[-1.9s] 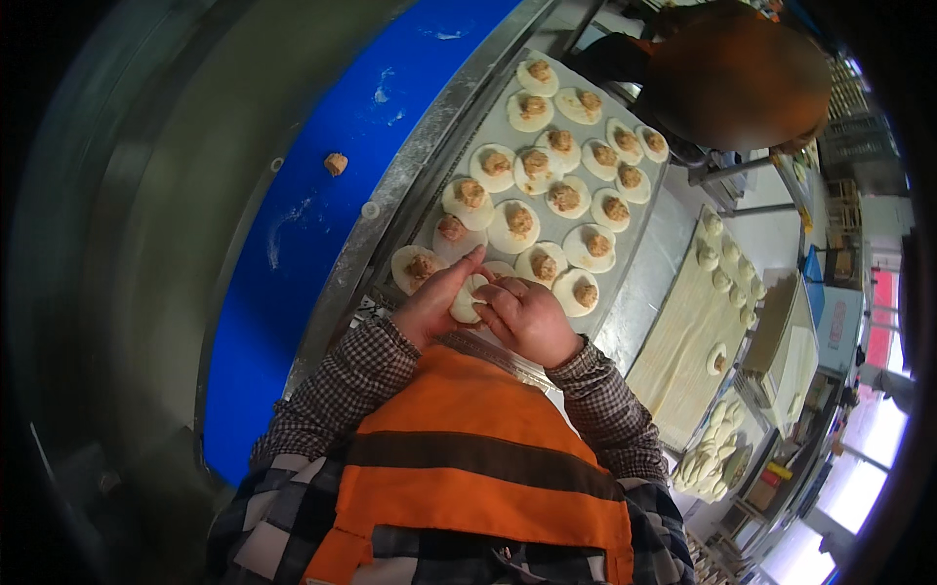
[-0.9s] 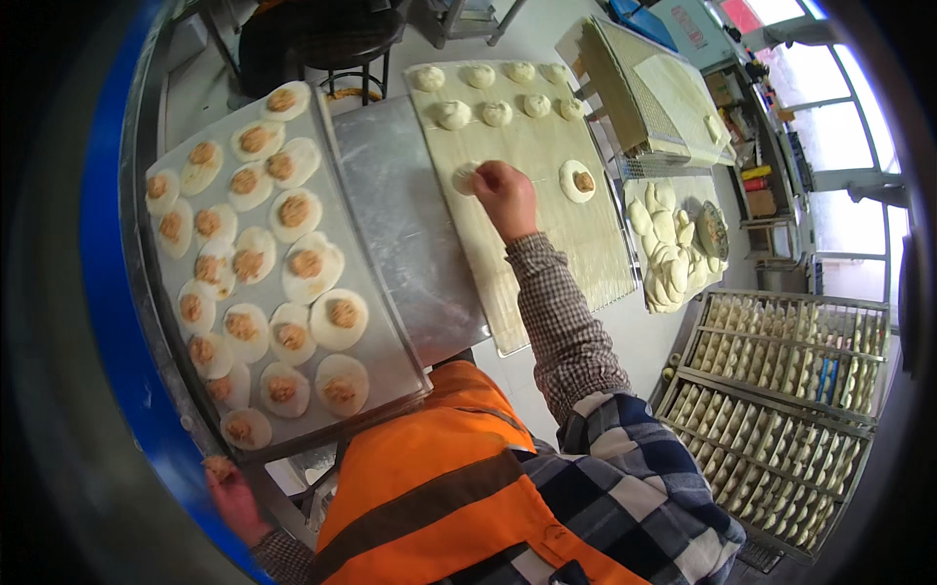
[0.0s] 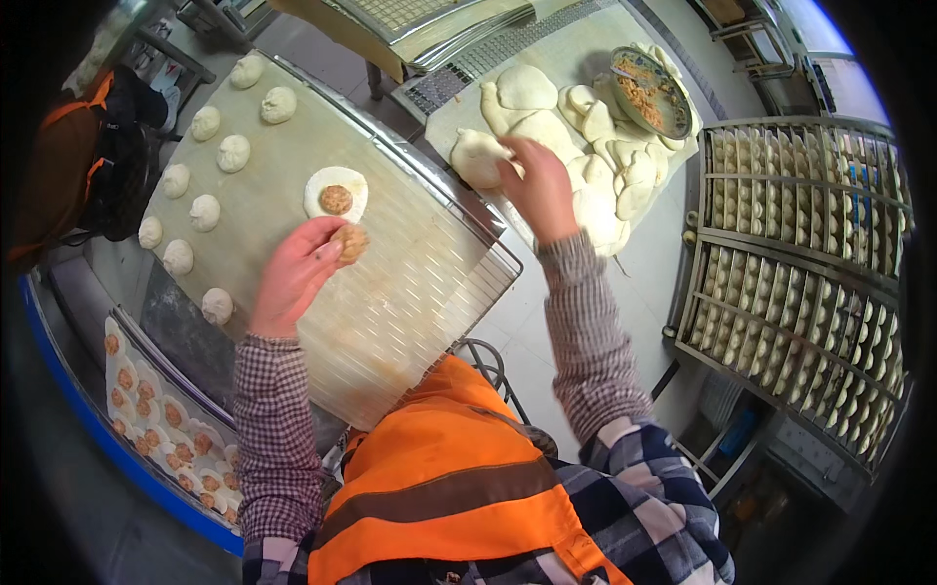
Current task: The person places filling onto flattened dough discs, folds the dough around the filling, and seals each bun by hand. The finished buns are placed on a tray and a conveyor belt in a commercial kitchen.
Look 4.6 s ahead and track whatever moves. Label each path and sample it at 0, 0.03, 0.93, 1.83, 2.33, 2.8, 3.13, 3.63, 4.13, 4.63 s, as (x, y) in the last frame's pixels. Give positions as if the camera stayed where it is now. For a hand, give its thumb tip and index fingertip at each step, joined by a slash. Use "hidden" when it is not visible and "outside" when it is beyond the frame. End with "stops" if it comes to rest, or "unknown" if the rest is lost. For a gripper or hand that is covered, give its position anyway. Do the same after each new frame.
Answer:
lump of meat filling: (348, 243) (359, 236) (354, 325) (345, 369) (337, 417) (258, 477) (251, 521) (257, 534) (263, 551) (258, 542)
dough disc shaped into a bun: hidden hidden hidden (582, 206) (394, 285) (286, 426) (268, 473) (272, 482) (279, 500) (276, 496)
plain flat dough disc: (542, 135) (542, 135) (539, 147) (542, 103) (542, 103) (542, 103) (542, 103) hidden hidden hidden
left hand: (332, 247)/(341, 225) (342, 241)/(352, 220) (339, 325)/(348, 303) (326, 358)/(332, 333) (343, 370)/(340, 336) (262, 437)/(261, 411) (265, 475)/(258, 452) (270, 489)/(258, 466) (282, 508)/(267, 483) (272, 494)/(261, 472)
right hand: (496, 170)/(498, 148) (494, 160)/(492, 138) (555, 129)/(560, 121) (588, 205)/(604, 192) (419, 284)/(399, 257) (287, 422)/(270, 408) (259, 463)/(261, 453) (264, 472)/(262, 463) (270, 489)/(264, 485) (269, 493)/(262, 486)

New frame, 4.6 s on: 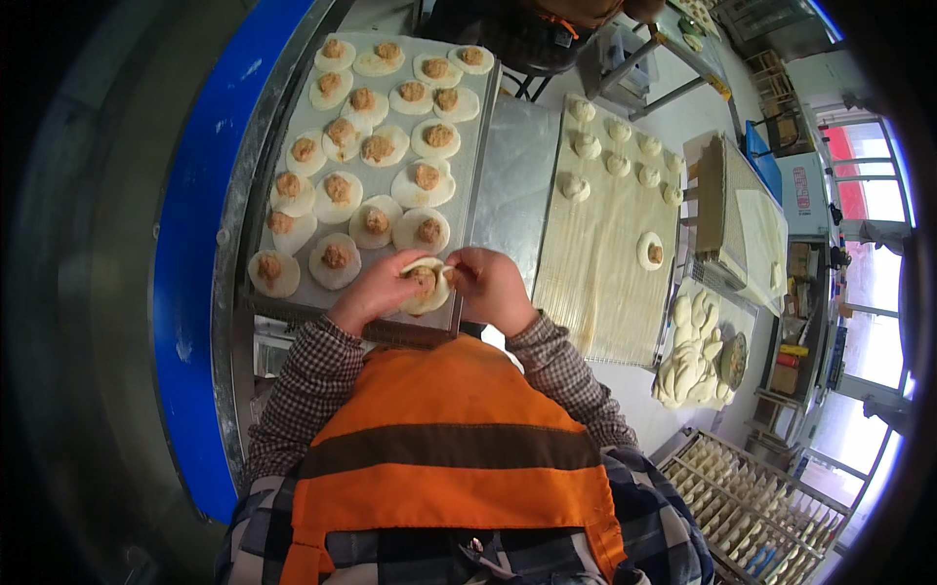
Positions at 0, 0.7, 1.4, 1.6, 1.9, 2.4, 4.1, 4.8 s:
dough disc shaped into a bun: (425, 285) (429, 279) (428, 282) (428, 270) (437, 277) (434, 278) (500, 297) (534, 251)
left hand: (429, 280)/(433, 259) (433, 281)/(440, 260) (433, 277)/(439, 258) (435, 268)/(440, 258) (439, 275)/(451, 260) (433, 255)/(445, 252) (518, 267)/(522, 272) (507, 241)/(508, 233)
right hand: (446, 277)/(449, 266) (452, 275)/(451, 261) (450, 281)/(450, 275) (450, 279)/(451, 274) (454, 279)/(454, 271) (451, 281)/(451, 273) (521, 299)/(525, 284) (541, 252)/(538, 244)

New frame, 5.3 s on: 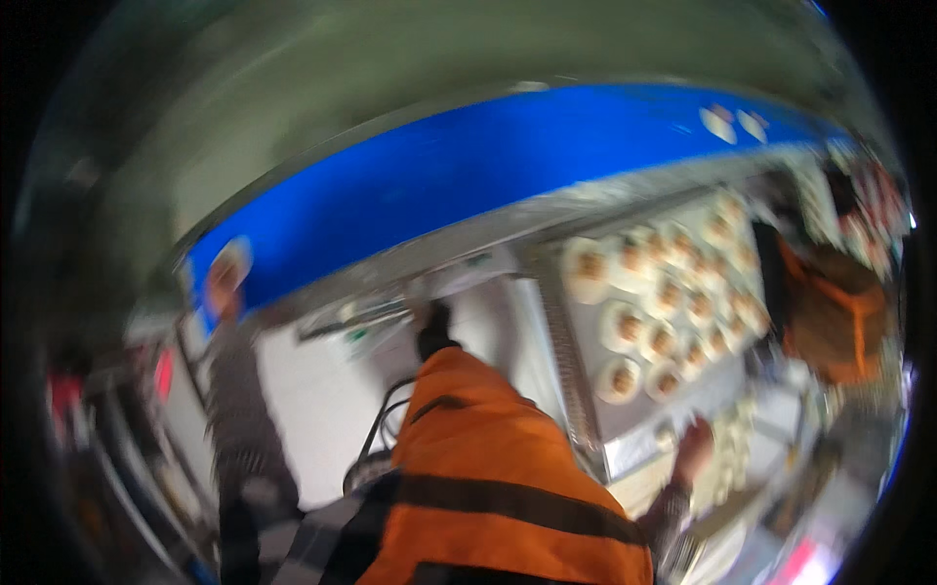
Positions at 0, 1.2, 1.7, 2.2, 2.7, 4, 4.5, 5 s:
filled dough disc shaped into a bun: (230, 265) (434, 90) (645, 195) (761, 309) (659, 247) (246, 243) (235, 267) (360, 252)
dough disc with filling: (717, 123) (607, 159) (554, 162) (724, 382) (711, 365) stops
dough disc with loose filling lump: (753, 126) (753, 126) (753, 126) (753, 126) (753, 126) (260, 271) (210, 306) (482, 228)
left hand: (235, 272)/(223, 260) (324, 226)/(354, 221) (490, 248)/(493, 228) (586, 360)/(600, 336) (557, 307)/(555, 288) (274, 357)/(291, 342) (257, 410)/(268, 389) (308, 282)/(335, 273)
right hand: (689, 426)/(696, 416) (615, 133)/(620, 143) (567, 164)/(582, 163) (740, 388)/(733, 379) (612, 207)/(618, 182) (262, 281)/(271, 275) (196, 316)/(198, 313) (463, 245)/(472, 229)

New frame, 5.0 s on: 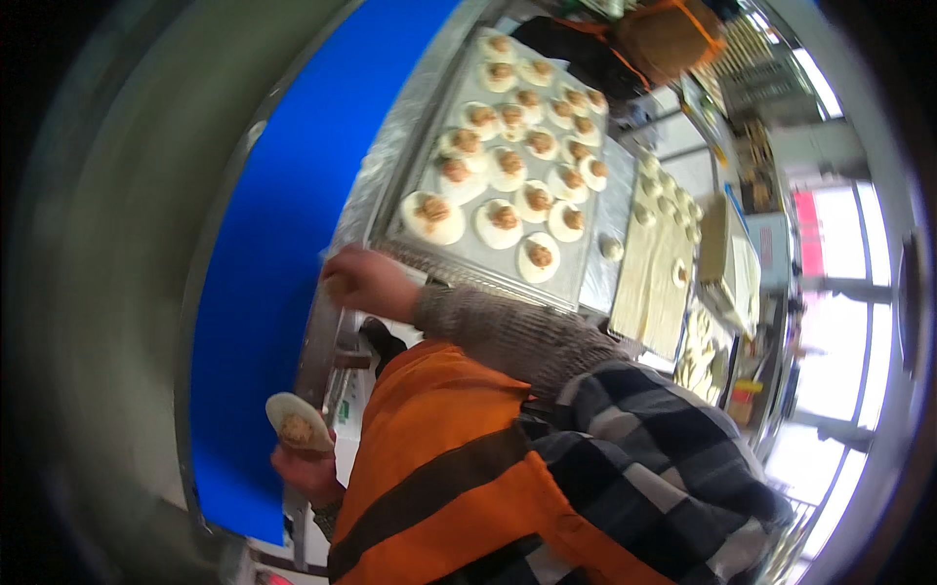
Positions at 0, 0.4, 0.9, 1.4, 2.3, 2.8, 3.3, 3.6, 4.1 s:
filled dough disc shaped into a bun: (299, 426) (415, 302) (556, 285) (601, 315) (604, 308) (605, 305) (602, 302) (609, 295) (614, 293)
dough disc with loose filling lump: (335, 278) (568, 226) (552, 237) stops
left hand: (285, 445)/(290, 415) (420, 307)/(418, 273) (576, 288)/(568, 266) (629, 314)/(621, 303) (632, 308)/(628, 297) (626, 305)/(624, 295) (618, 304)/(615, 295) (625, 289)/(624, 289) (637, 273)/(635, 284)
right hand: (337, 305)/(330, 286) (557, 233)/(560, 217) (607, 294)/(602, 290) (637, 312)/(636, 304) (636, 312)/(636, 306) (635, 306)/(635, 305) (629, 302)/(629, 298) (638, 297)/(637, 296) (635, 299)/(636, 296)

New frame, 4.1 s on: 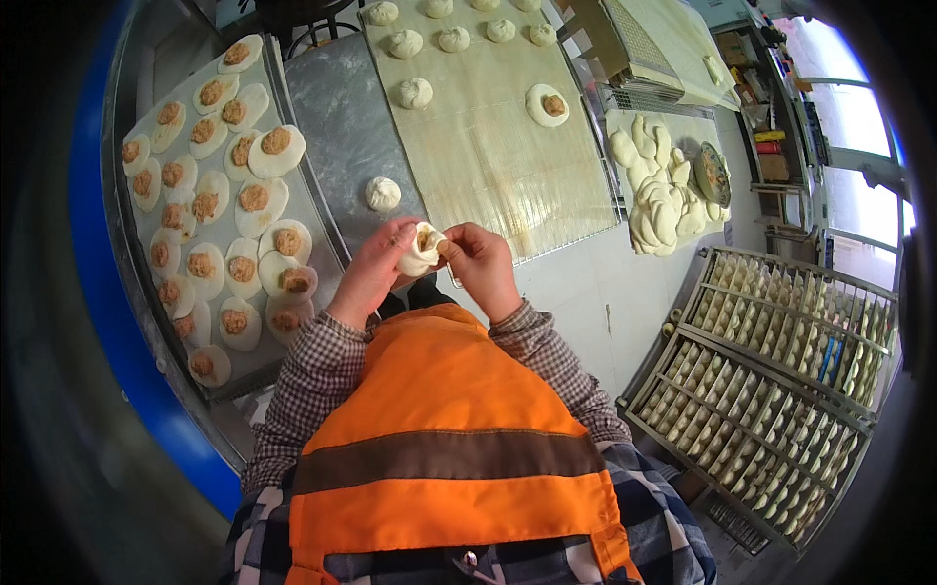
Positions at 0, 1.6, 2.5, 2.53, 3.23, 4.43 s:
filled dough disc shaped into a bun: (420, 249) (409, 269) (413, 246) (414, 243) (481, 16) (481, 16)
left hand: (406, 226)/(427, 228) (395, 214)/(428, 244) (398, 200)/(431, 218) (396, 194)/(432, 214) (413, 170)/(434, 183) (668, 64)/(667, 48)
right hand: (437, 253)/(439, 244) (433, 271)/(435, 258) (423, 268)/(426, 226) (422, 263)/(426, 216) (609, 47)/(617, 34) (693, 76)/(699, 68)

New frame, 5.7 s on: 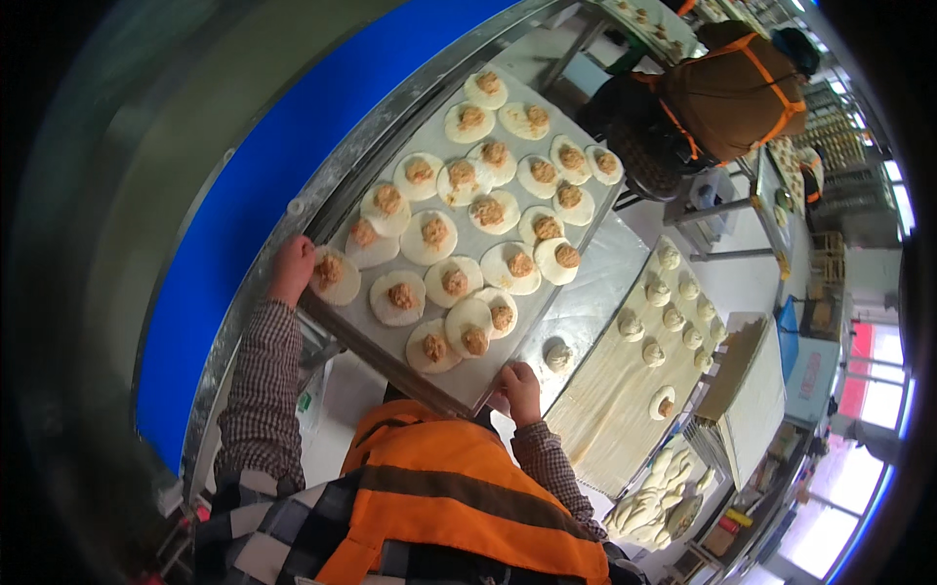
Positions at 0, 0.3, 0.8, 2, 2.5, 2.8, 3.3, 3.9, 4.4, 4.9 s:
dough disc with filling: (662, 404) (662, 404) (662, 404) (662, 404) (662, 404) (662, 404) (558, 459) (482, 459) (259, 361) (260, 335)
lined tray of filled dough discs: (461, 234) (478, 223) (483, 227) (712, 488) (712, 501) (725, 491) stops
left hand: (307, 246)/(305, 247) (322, 243)/(315, 256) (298, 240)/(300, 242) (735, 394)/(717, 397) (627, 416)/(620, 402) (507, 470)/(509, 450) (561, 488)/(569, 460) (483, 479)/(499, 467) (239, 357)/(260, 348) (228, 331)/(255, 326)
right hand: (503, 368)/(501, 368) (502, 375)/(503, 374) (527, 358)/(512, 360) (638, 555)/(634, 554) (652, 541)/(648, 537) (591, 503)/(595, 493) (577, 473)/(579, 469) (513, 489)/(504, 480) (250, 358)/(264, 357) (226, 327)/(243, 317)

